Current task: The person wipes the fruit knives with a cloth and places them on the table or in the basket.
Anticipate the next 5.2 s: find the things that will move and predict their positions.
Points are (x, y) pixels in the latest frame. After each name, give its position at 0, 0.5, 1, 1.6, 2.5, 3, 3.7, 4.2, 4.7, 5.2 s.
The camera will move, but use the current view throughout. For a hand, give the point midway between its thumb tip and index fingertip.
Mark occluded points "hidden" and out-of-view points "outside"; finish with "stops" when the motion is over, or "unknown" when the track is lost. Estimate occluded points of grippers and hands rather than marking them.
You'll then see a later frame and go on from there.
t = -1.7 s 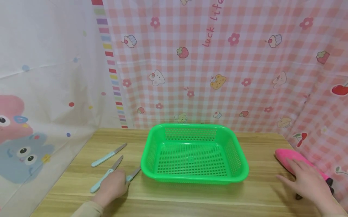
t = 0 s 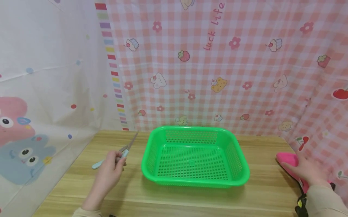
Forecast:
fruit knife with light blue handle: (126, 153) (132, 153) (138, 151) (145, 151) (162, 146) (172, 143) (181, 144) (185, 146) stops
pink cloth with black trim: (295, 163) (292, 163) (289, 163) (287, 165) (284, 159) (267, 141) (226, 138) (209, 144) (201, 147) (202, 145)
left hand: (126, 156) (132, 155) (138, 153) (145, 153) (162, 147) (172, 143) (180, 143) (184, 145) stops

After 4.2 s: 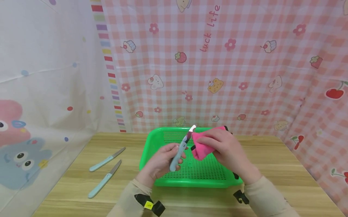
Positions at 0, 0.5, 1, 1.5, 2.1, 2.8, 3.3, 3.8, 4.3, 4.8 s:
pink cloth with black trim: (207, 144) (198, 147) (200, 146) (204, 138) (213, 132) (204, 136) (203, 136) (209, 134) (211, 133) (216, 131)
right hand: (203, 141) (194, 143) (195, 141) (201, 133) (212, 127) (196, 137) (194, 139) (200, 135) (204, 133) (213, 129)

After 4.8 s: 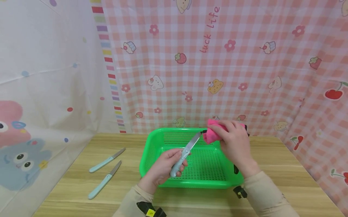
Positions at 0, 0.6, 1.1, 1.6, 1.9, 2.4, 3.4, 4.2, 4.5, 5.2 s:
fruit knife with light blue handle: (185, 153) (183, 150) (184, 149) (185, 152) (185, 153) (187, 152) (183, 152) (178, 147) (178, 145) (181, 148)
pink cloth with black trim: (216, 131) (218, 134) (208, 137) (202, 139) (202, 139) (210, 135) (220, 137) (221, 141) (218, 142) (205, 146)
left hand: (185, 152) (182, 148) (184, 147) (186, 149) (186, 149) (186, 151) (182, 151) (178, 146) (177, 144) (180, 146)
right hand: (213, 129) (213, 133) (202, 137) (194, 141) (194, 140) (201, 137) (218, 134) (219, 139) (215, 140) (196, 148)

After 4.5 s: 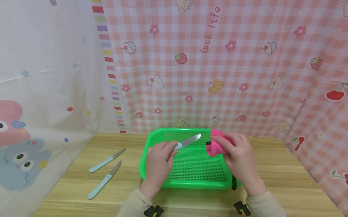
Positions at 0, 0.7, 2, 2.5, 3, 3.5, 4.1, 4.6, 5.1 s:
pink cloth with black trim: (219, 143) (205, 147) (214, 144) (220, 142) (209, 146) (205, 146) (214, 144) (222, 143) (227, 143)
right hand: (216, 141) (196, 148) (209, 144) (215, 141) (200, 147) (195, 149) (206, 145) (218, 142) (222, 142)

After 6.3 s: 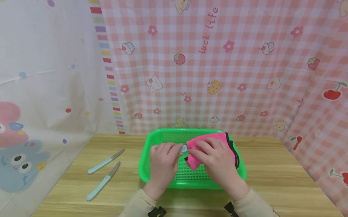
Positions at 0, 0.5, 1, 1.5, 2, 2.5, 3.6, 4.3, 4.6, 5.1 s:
fruit knife with light blue handle: (184, 149) (183, 150) (182, 149) (180, 148) (183, 143) (188, 134) (180, 145) (180, 156) stops
pink cloth with black trim: (206, 146) (211, 146) (220, 145) (231, 145) (238, 147) (241, 149) (243, 150) stops
left hand: (182, 145) (182, 146) (180, 146) (178, 146) (182, 142) (186, 134) (179, 144) (178, 154) (178, 154) (183, 139)
right hand: (194, 149) (201, 147) (214, 145) (229, 143) (237, 146) (239, 148) stops

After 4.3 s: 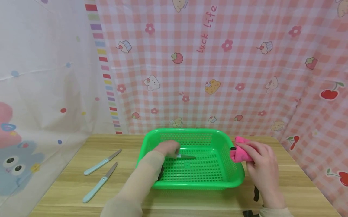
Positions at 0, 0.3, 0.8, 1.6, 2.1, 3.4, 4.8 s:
left hand: (176, 154) (176, 154) (181, 139) (185, 137) (169, 149) (112, 176) (103, 182)

